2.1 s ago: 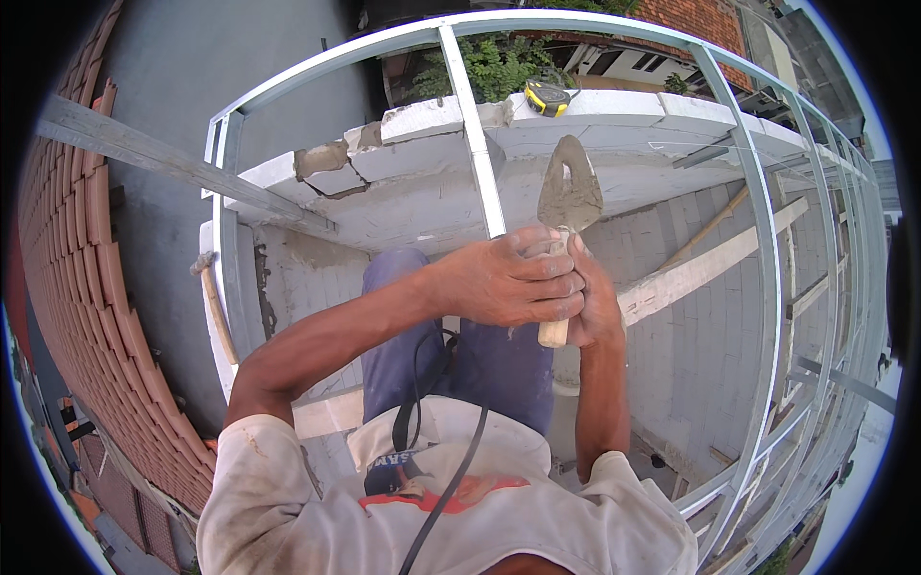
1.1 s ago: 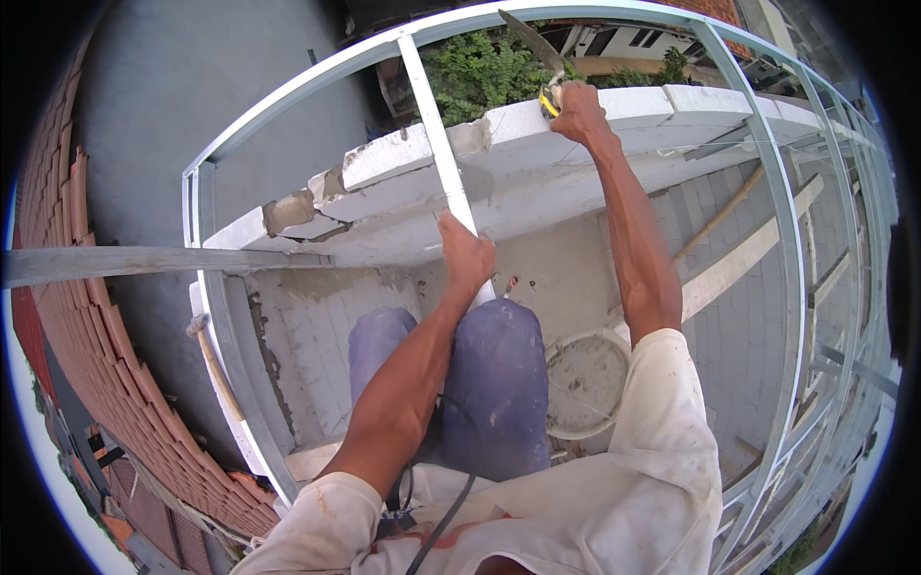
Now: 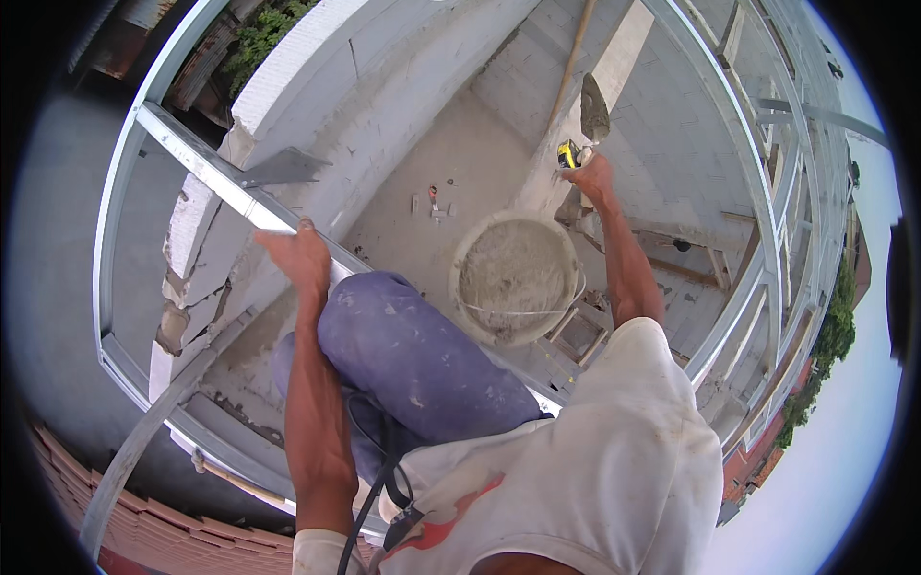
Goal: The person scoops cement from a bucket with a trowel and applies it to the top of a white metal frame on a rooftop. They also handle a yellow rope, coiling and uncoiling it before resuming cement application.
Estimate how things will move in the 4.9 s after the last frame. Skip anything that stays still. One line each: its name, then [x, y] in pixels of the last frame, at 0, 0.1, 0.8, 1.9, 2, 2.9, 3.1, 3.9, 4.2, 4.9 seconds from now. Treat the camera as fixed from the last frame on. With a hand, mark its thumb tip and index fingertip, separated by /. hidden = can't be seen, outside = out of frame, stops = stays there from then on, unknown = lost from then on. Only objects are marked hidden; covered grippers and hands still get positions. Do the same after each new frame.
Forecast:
cement trowel with wooden handle: [594, 124] [591, 127] [633, 155] [599, 189] [602, 197] [527, 302] [530, 304] [530, 299] [556, 276] [528, 295]
yellow and black tape measure: [568, 155] [567, 160] [561, 174] stops
left hand: [301, 219]/[271, 222] [301, 219]/[272, 223] [302, 217]/[248, 217] [328, 188]/[295, 160] [328, 191]/[286, 164] [320, 208]/[294, 205] [320, 207]/[295, 202] [327, 206]/[299, 200] [319, 209]/[292, 205] [319, 210]/[291, 209]
right hand: [563, 171]/[578, 161] [561, 177]/[576, 165] [598, 197]/[603, 184] [557, 241]/[565, 236] [563, 251]/[572, 248] [536, 325]/[544, 312] [534, 326]/[542, 315] [554, 326]/[563, 320] [580, 307]/[582, 317] [545, 326]/[548, 307]

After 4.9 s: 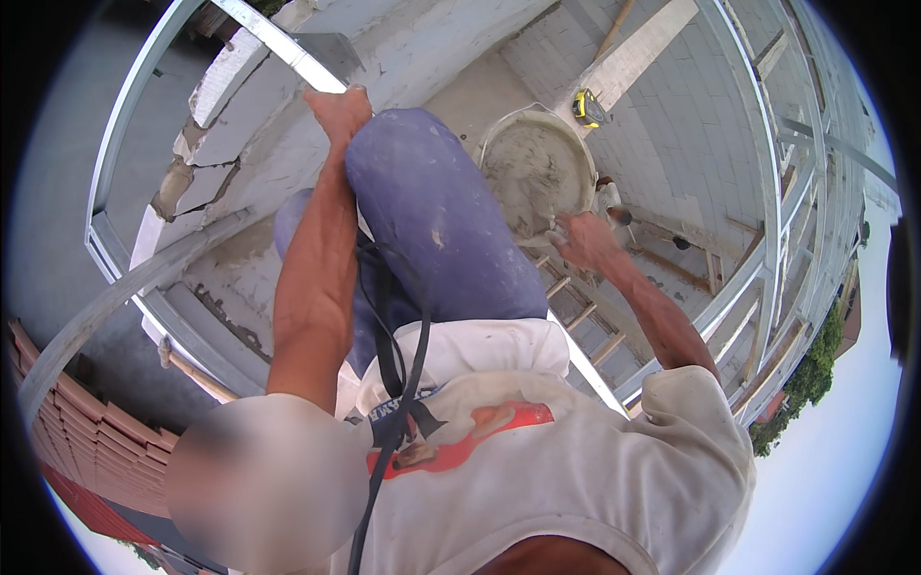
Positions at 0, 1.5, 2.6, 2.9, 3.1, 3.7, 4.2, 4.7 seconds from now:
cement trowel with wooden handle: [543, 207] outside outside outside outside [285, 24] outside outside
right hand: [556, 239]/[560, 223] outside [347, 11]/[366, 6] [343, 10]/[360, 4] [333, 12]/[349, 3] [306, 27]/[330, 32] outside outside

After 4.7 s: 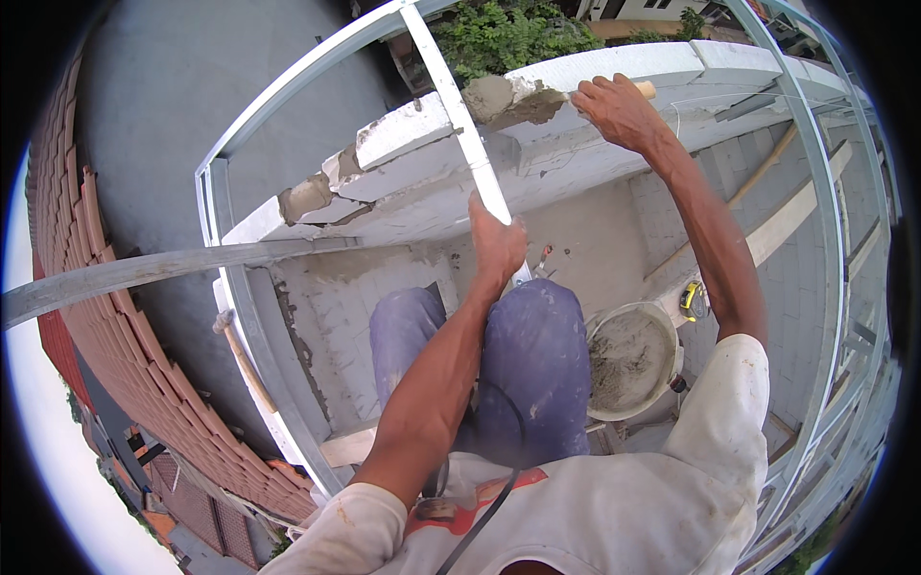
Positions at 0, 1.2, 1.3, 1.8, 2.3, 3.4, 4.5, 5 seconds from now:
cement trowel with wooden handle: [547, 103] [580, 109] [605, 101] [520, 59] [729, 319] [610, 391] [610, 410] [617, 382]
right hand: [591, 111]/[585, 102] [628, 130]/[624, 119] [649, 123]/[642, 111] [592, 41]/[593, 43] [705, 364]/[713, 357] [617, 419]/[624, 412] [634, 421]/[615, 437] [622, 415]/[624, 417]

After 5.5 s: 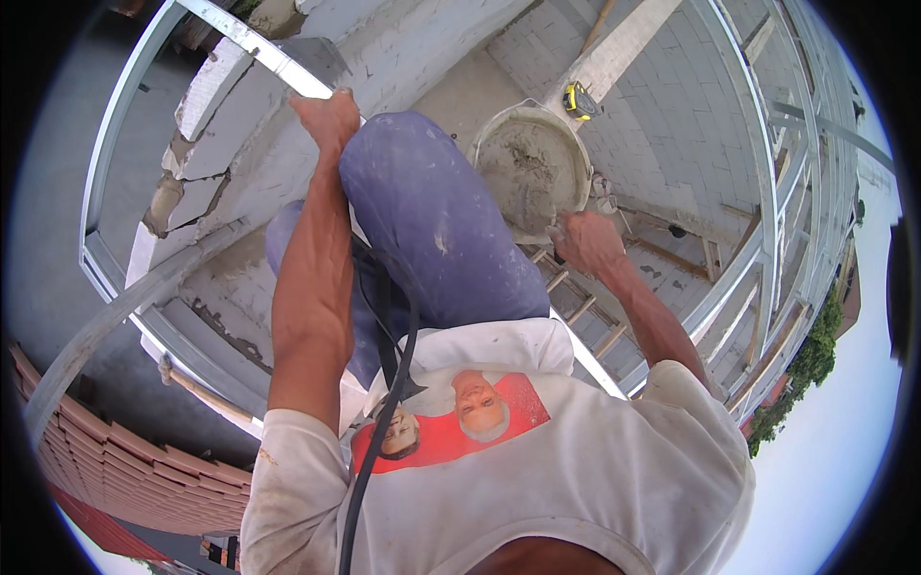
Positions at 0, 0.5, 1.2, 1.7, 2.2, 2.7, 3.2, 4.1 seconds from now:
cement trowel with wooden handle: [541, 210] [545, 214] [244, 80] [146, 155] [186, 150] [223, 60] [588, 176] hidden
right hand: [558, 235]/[568, 223] [566, 236]/[572, 231] [284, 67]/[298, 64] [169, 138]/[168, 120] [198, 153]/[215, 126] [272, 68]/[286, 50] [608, 202]/[620, 192] [582, 219]/[587, 233]

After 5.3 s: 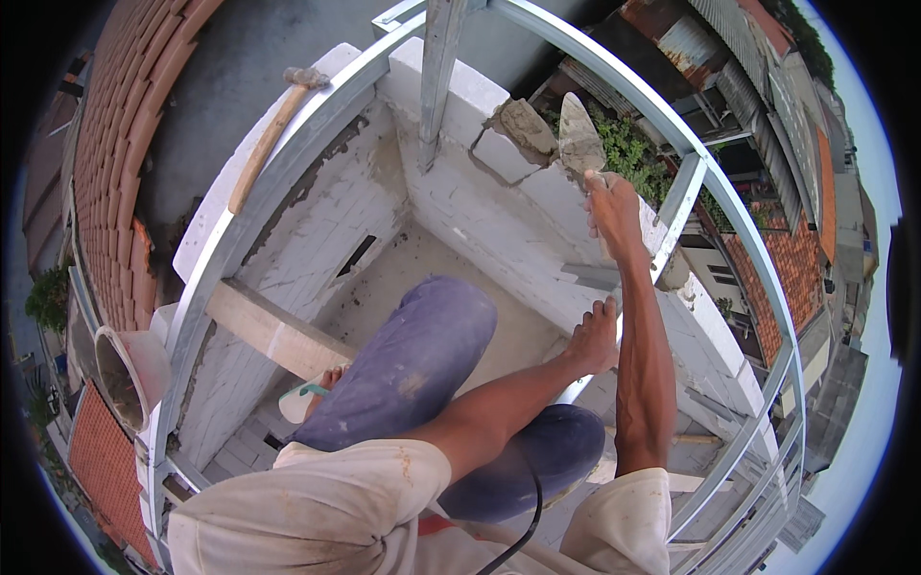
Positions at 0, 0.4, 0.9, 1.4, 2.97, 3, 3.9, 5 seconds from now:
cement trowel with wooden handle: [583, 151] [529, 133] [540, 150] [599, 212] [521, 499] [529, 497] [633, 175] [611, 203]
right hand: [586, 173]/[587, 185] [529, 154]/[530, 169] [526, 175]/[533, 183] [598, 242]/[610, 248] [511, 509]/[499, 518] [518, 511]/[506, 520] [643, 210]/[651, 206] [625, 243]/[634, 235]

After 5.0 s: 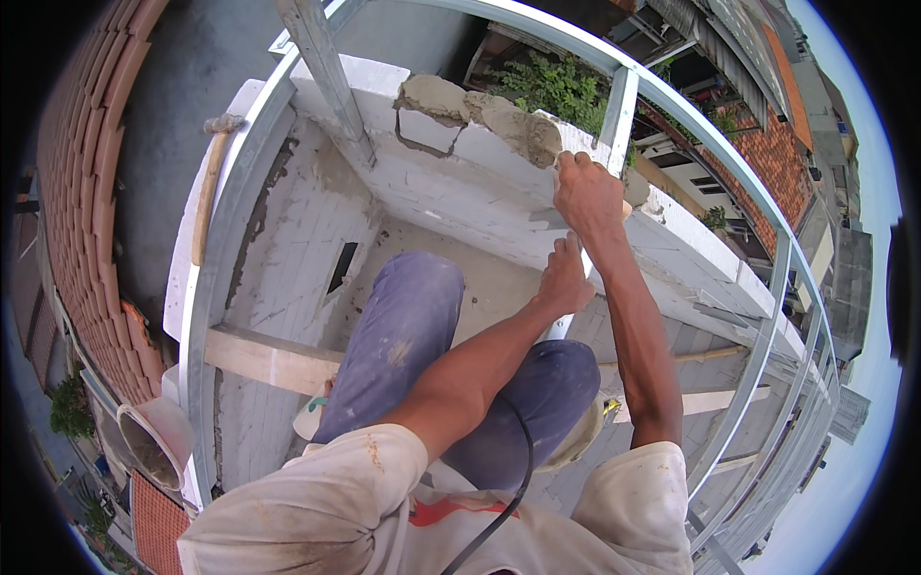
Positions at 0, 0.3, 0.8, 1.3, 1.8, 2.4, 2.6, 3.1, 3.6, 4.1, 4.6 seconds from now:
cement trowel with wooden handle: [538, 142] [579, 138] [598, 120] [484, 128] [461, 111] [615, 328] [598, 336] [558, 357] hidden hidden hidden
left hand: [581, 283]/[570, 235] [579, 281]/[564, 234] [577, 280]/[564, 233] [583, 282]/[575, 237] [585, 276]/[574, 235] [579, 283]/[567, 234] [581, 280]/[567, 233] [580, 281]/[559, 230] [585, 290]/[560, 252] [221, 153]/[188, 131] [252, 191]/[206, 157]
right hand: [564, 177]/[571, 166] [607, 168]/[608, 165] [619, 144]/[622, 144] [471, 150]/[479, 166] [473, 147]/[490, 153] [590, 342]/[597, 345] [553, 365]/[561, 361] [535, 358]/[539, 345] [546, 363]/[548, 352] [549, 358]/[551, 352] [565, 354]/[566, 350]

